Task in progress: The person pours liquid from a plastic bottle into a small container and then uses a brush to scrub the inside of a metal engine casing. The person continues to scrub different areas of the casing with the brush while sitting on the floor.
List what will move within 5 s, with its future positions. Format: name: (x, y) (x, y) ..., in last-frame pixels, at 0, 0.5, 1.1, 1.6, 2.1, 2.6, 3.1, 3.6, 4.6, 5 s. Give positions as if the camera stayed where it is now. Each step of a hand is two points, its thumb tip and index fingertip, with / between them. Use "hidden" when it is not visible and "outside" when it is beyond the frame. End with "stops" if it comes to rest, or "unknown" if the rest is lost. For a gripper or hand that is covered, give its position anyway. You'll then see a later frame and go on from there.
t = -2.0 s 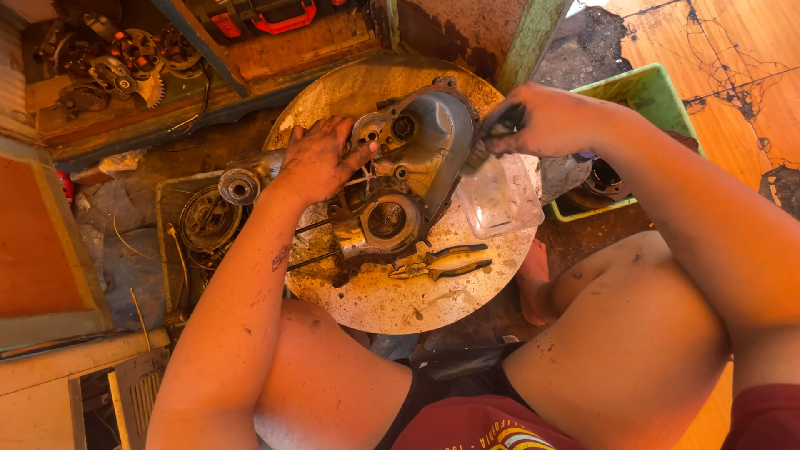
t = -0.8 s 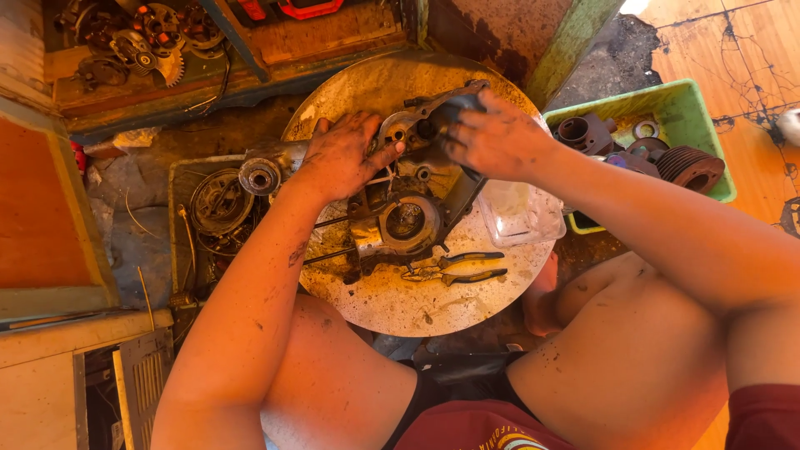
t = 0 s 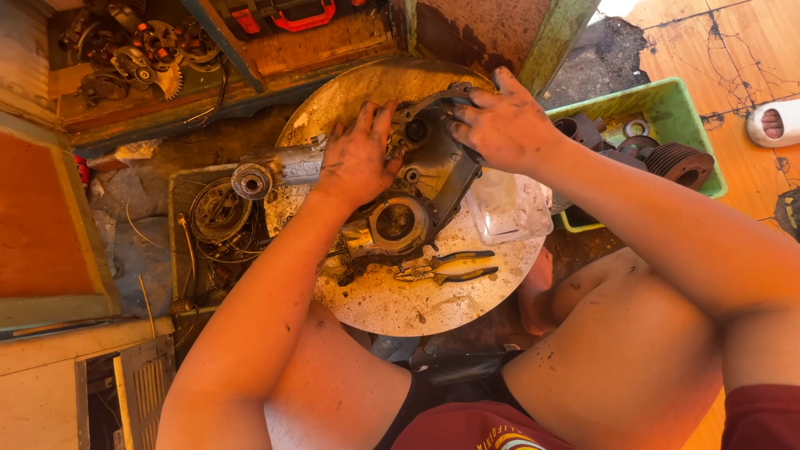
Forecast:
black-handled cleaning brush: (455, 129) (449, 127) (451, 146) (429, 153) (440, 143) (446, 150) (451, 159) (476, 139) (512, 156) (449, 123)
left hand: (401, 157)/(393, 100) (397, 153)/(391, 103) (398, 155)/(393, 105) (396, 155)/(393, 104) (393, 137)/(394, 104) (391, 139)/(395, 106) (390, 140)/(394, 107) (392, 139)/(396, 105) (389, 154)/(395, 102) (386, 159)/(395, 105)
right hand: (472, 147)/(455, 131) (472, 151)/(461, 142) (461, 163)/(461, 156) (430, 166)/(435, 158) (437, 158)/(442, 157) (442, 167)/(458, 170) (447, 178)/(460, 177) (464, 166)/(480, 164) (512, 163)/(518, 150) (435, 129)/(428, 129)

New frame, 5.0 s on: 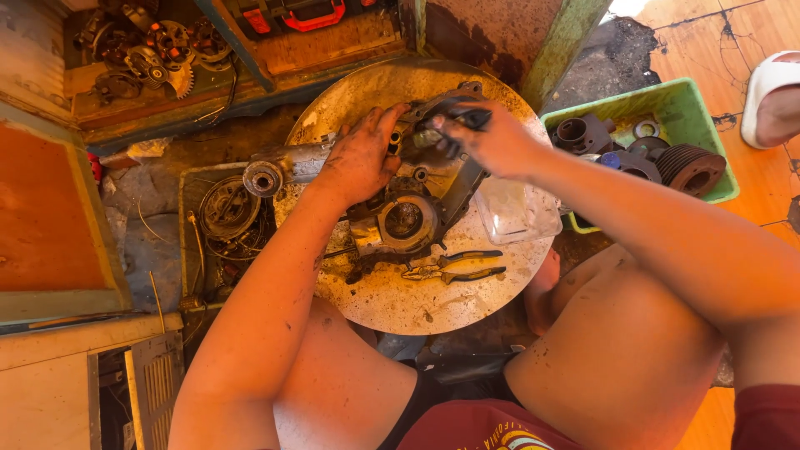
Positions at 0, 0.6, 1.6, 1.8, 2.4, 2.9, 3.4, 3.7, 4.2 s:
black-handled cleaning brush: (458, 124) (454, 130) (453, 131) (450, 139) (440, 161) (455, 140) (454, 154) (465, 144) (503, 129)
right hand: (443, 130)/(436, 130) (439, 126)/(433, 133) (431, 128)/(431, 133) (435, 131)/(435, 146) (429, 172)/(431, 172) (449, 143)/(450, 142) (452, 165)/(452, 165) (458, 155)/(459, 156) (492, 133)/(490, 140)

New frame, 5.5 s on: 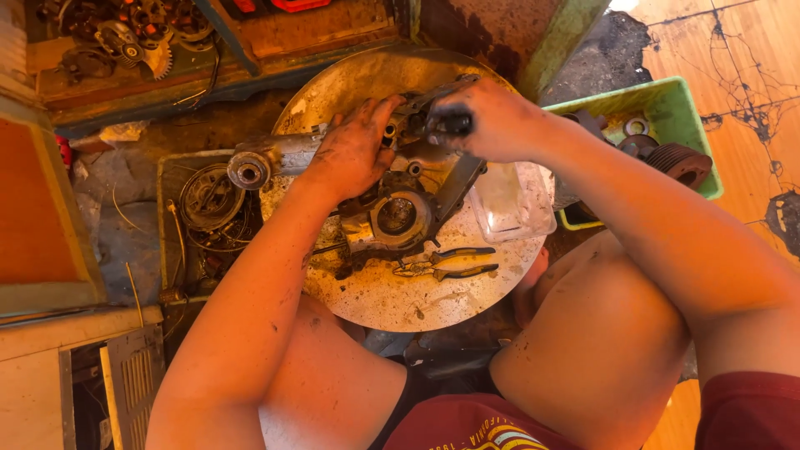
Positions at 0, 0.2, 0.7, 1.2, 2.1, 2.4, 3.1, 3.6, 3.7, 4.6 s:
black-handled cleaning brush: (445, 124) (425, 131) (424, 139) (448, 140) (436, 135) (439, 133) (443, 132) (449, 127) (445, 137) (467, 123)
right hand: (456, 144)/(435, 138) (432, 157)/(429, 147) (443, 155)/(438, 152) (454, 155)/(455, 144) (430, 148)/(430, 141) (427, 147)/(430, 143) (446, 146)/(447, 136) (448, 141)/(457, 132) (443, 156)/(454, 146) (462, 147)/(478, 146)

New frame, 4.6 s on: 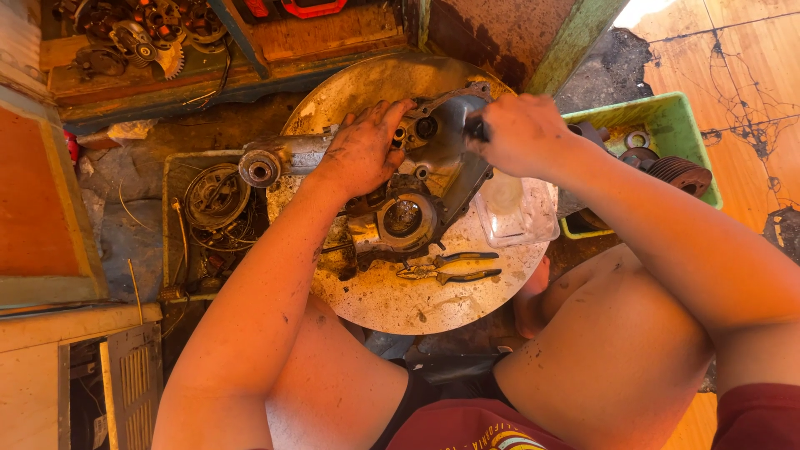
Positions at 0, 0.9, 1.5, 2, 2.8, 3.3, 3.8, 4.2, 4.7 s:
black-handled cleaning brush: (476, 127) (459, 175) (473, 151) (481, 145) (484, 157) (486, 137) (478, 149) (483, 142) (478, 141)
right hand: (471, 150)/(485, 150) (449, 191)/(465, 196) (474, 148)/(472, 161) (477, 143)/(481, 143) (485, 175)/(494, 174) (485, 149)/(472, 127) (503, 154)/(474, 145) (485, 152)/(490, 141) (481, 154)/(484, 144)

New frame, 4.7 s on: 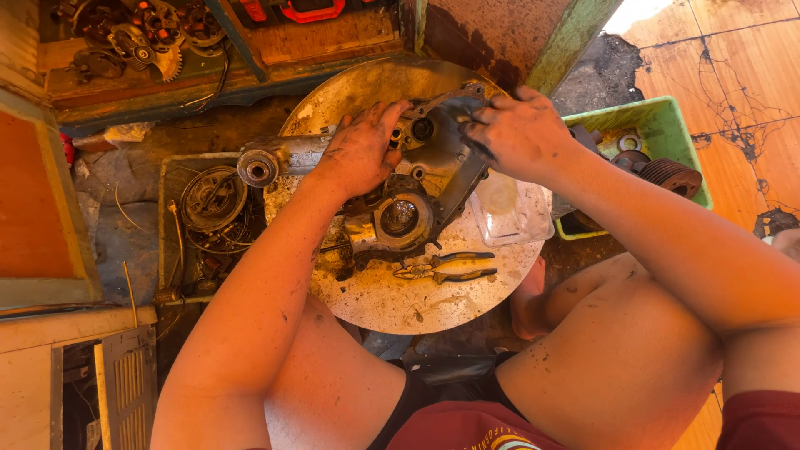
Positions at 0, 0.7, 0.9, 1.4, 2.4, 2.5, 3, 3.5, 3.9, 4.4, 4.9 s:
black-handled cleaning brush: (475, 140) (446, 139) (430, 148) (450, 156) (456, 134) (452, 133) (467, 120) (477, 123) (487, 120) (466, 160) (485, 126)
right hand: (478, 153)/(481, 143) (443, 152)/(449, 138) (461, 165)/(441, 151) (449, 167)/(458, 153) (479, 159)/(462, 140) (472, 159)/(459, 140) (453, 136)/(458, 113) (471, 141)/(468, 113) (482, 137)/(496, 135) (457, 180)/(473, 183) (473, 139)/(500, 143)

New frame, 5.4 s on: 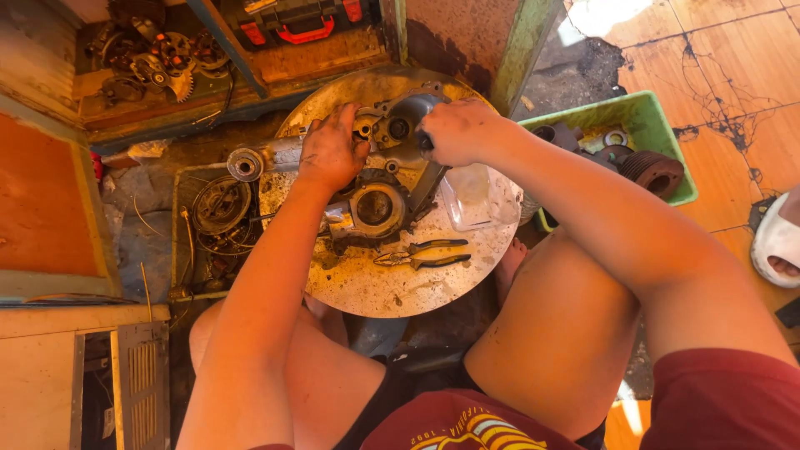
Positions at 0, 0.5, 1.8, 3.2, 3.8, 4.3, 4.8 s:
black-handled cleaning brush: (426, 143) (444, 117) (418, 134) (401, 141) (405, 153) (426, 149) (428, 163)
metal engine casing: (381, 167) (374, 162) (357, 142) (356, 126) stops
left hand: (363, 145)/(357, 107) (362, 144)/(353, 110) (350, 131)/(341, 94) (346, 118)/(343, 87) stops
right hand: (426, 156)/(439, 146) (434, 142)/(443, 137) (410, 142)/(410, 137) (401, 140)/(396, 148) (401, 155)/(404, 161) (423, 158)/(425, 160) (415, 168)/(422, 178)

